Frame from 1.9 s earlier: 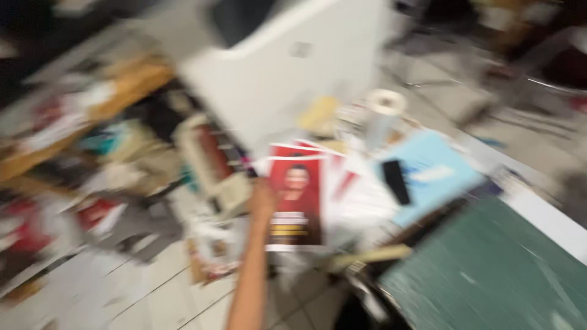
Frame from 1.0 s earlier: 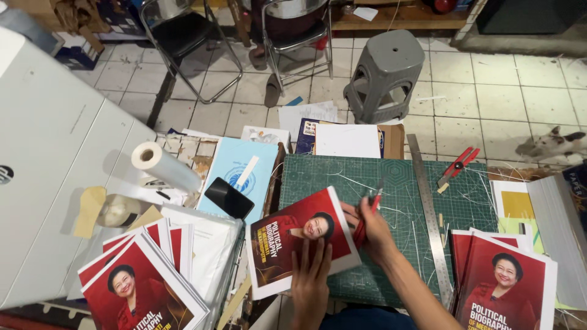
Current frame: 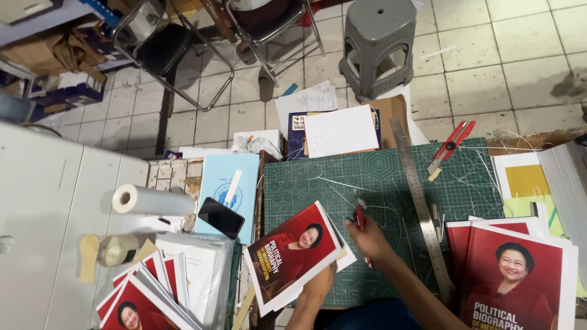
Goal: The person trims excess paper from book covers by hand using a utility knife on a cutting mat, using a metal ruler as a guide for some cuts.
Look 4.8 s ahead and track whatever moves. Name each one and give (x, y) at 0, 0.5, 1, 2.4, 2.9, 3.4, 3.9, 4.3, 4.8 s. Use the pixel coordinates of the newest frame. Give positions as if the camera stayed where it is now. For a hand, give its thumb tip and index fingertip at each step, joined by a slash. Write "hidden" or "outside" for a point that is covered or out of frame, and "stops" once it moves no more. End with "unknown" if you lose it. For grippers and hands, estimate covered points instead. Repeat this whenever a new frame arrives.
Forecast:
red utility knife: (360, 220) (342, 220) (341, 219) (362, 247) (401, 302) (441, 304) (427, 287) (398, 266) (330, 219)
left hand: (334, 256)/(333, 247) (343, 251)/(336, 239) (345, 251)/(340, 235) (357, 252)/(347, 253) (358, 252)/(349, 244) (324, 262)/(315, 247) (290, 266)/(296, 238) (332, 291)/(321, 246) (341, 251)/(311, 216)
right hand: (345, 221)/(351, 226) (343, 227)/(348, 229) (344, 224)/(349, 227) (363, 261)/(374, 261) (400, 312)/(411, 310) (439, 317)/(449, 313) (423, 294)/(429, 292) (394, 272)/(398, 271) (330, 226)/(339, 226)

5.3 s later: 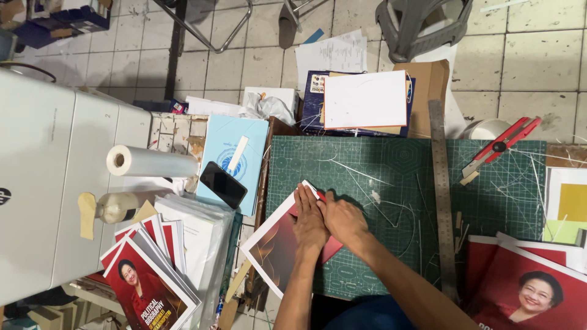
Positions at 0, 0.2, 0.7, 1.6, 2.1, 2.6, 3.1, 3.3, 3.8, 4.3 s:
red utility knife: (321, 195) (321, 194) (336, 204) (361, 232) (401, 272) (350, 205) (404, 248) (410, 248) (385, 251) (340, 223)
red political biography book: (293, 238) (294, 237) (292, 235) (296, 235) (296, 237) (294, 234) (291, 237) (287, 238) (281, 293) (294, 265)
left hand: (323, 203)/(305, 186) (322, 200)/(308, 184) (336, 216)/(308, 182) (352, 231)/(304, 182) (352, 230)/(303, 182) (349, 229)/(303, 185) (351, 242)/(311, 202) (337, 242)/(310, 216) (261, 255)/(262, 249) (300, 221)/(293, 214)
right hand: (320, 201)/(330, 198) (319, 200)/(330, 194) (334, 212)/(346, 211) (362, 242)/(376, 229) (398, 282)/(415, 282) (352, 202)/(355, 219) (410, 235)/(398, 256) (413, 240)/(401, 258) (366, 273)/(370, 247) (333, 244)/(336, 230)

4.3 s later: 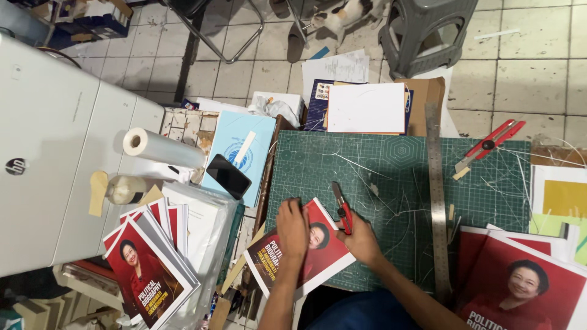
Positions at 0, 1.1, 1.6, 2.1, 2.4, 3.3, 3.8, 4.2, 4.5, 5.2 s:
red utility knife: (344, 211) (340, 208) (343, 211) (355, 227) (357, 231) (380, 256) (394, 277) (351, 208) (335, 209) (409, 298)
left hand: (306, 209)/(299, 203) (344, 234)/(324, 198) (345, 233)/(326, 198) (351, 233)/(325, 198) (355, 239)/(323, 198) (353, 240)/(322, 197) (351, 238)/(322, 196) (346, 244)/(320, 199) stops
right hand: (336, 231)/(340, 218) (341, 216)/(347, 215) (341, 218)/(350, 218) (354, 233)/(359, 228) (358, 238)/(363, 232) (379, 262)/(385, 254) (397, 289)/(403, 280) (353, 220)/(361, 216) (335, 215)/(346, 217) (407, 305)/(418, 292)

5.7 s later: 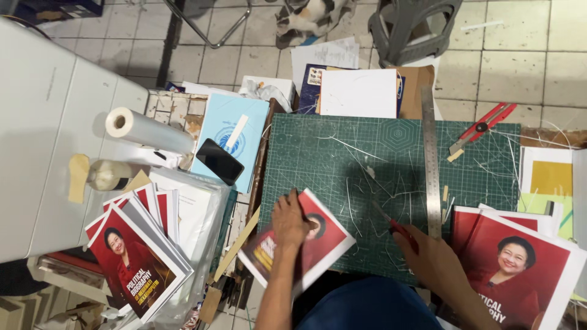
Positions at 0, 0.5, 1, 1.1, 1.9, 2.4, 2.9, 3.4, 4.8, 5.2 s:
red utility knife: (399, 230) (384, 222) (330, 200) (322, 194) (317, 192) (330, 208) (369, 260) (328, 186) (394, 279) (383, 246)
red political biography book: (295, 243) (267, 233) (284, 230) (282, 228) (280, 227) (282, 227) (284, 226) (284, 225) (278, 221) (269, 225)
left hand: (316, 226)/(292, 190) (305, 239)/(300, 205) (322, 222)/(305, 189) (321, 221)/(303, 184) (319, 219)/(303, 180) (328, 223)/(303, 180) (328, 222)/(302, 177) (328, 220)/(302, 177) (328, 234)/(299, 194) (299, 232)/(296, 221)
right hand: (397, 237)/(401, 230) (386, 232)/(386, 232) (330, 206)/(332, 204) (321, 200)/(324, 197) (315, 197)/(325, 200) (331, 213)/(336, 212) (371, 270)/(377, 263) (329, 196)/(335, 193) (395, 288)/(400, 279) (378, 254)/(380, 257)

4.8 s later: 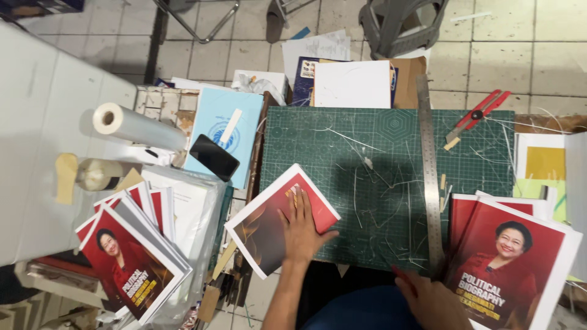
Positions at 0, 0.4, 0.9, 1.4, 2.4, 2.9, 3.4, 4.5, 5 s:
red utility knife: (400, 273) (388, 240) (354, 258) (358, 227) (260, 232) (472, 240) (482, 270) (364, 188) (349, 198)
red political biography book: (282, 220) (274, 222) (277, 281) (284, 261) (239, 280) (136, 251) (125, 230) (123, 258) (123, 258)
red political biography book: (506, 264) (506, 264) (506, 264) (506, 264) (506, 264) (506, 264) (504, 276) (291, 211) (290, 208)
left hand: (332, 231)/(301, 192) (304, 229)/(300, 218) (198, 292)/(198, 276) (163, 313)/(173, 299) (178, 318)/(169, 299) (104, 258)/(95, 253) (163, 235)/(146, 220) (330, 250)/(336, 227) (276, 228)/(264, 212)
right hand: (401, 282)/(406, 273) (384, 247)/(386, 251) (315, 284)/(331, 264) (320, 245)/(335, 234) (244, 258)/(255, 244) (435, 239)/(448, 243) (459, 284)/(489, 281) (341, 204)/(348, 197) (333, 215)/(344, 202)

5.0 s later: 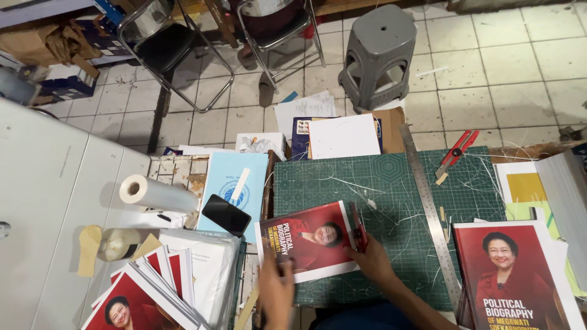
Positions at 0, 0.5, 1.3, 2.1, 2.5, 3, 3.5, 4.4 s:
red utility knife: (360, 231) (374, 215) (354, 209) (354, 211) (362, 216) (368, 211) (355, 208) (370, 229)
red political biography book: (307, 243) (313, 244) (319, 234) stops
left hand: (295, 264)/(282, 250) (347, 313)/(343, 305) (356, 232)/(344, 221) (353, 231)/(348, 223) (359, 233)/(352, 225) (359, 239)/(348, 223) (359, 235)/(352, 227) (365, 241)/(351, 229)
right hand: (346, 248)/(354, 236) (359, 214)/(355, 214) (358, 215)/(358, 218) (356, 216)/(358, 217) (364, 223)/(368, 225) (371, 220)/(376, 223) (358, 214)/(361, 215) (375, 236)/(379, 239)

